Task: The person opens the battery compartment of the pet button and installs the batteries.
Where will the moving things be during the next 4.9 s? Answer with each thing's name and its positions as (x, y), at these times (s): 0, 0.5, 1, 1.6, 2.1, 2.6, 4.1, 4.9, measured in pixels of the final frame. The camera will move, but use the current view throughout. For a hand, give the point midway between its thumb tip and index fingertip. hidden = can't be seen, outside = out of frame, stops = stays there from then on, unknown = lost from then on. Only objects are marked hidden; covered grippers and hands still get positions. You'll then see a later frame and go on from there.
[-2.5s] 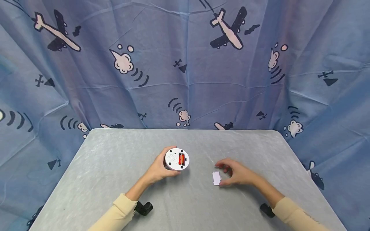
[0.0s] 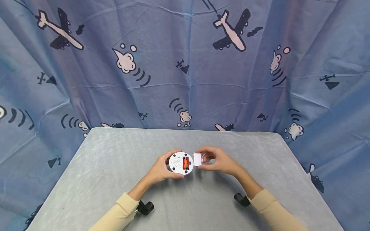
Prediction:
white battery cover: (198, 159) (189, 161) (188, 162) (187, 163) (188, 165) (190, 165) (191, 166) (190, 163)
right hand: (203, 160) (196, 161) (194, 162) (194, 163) (195, 162) (199, 164) (197, 160) (199, 165)

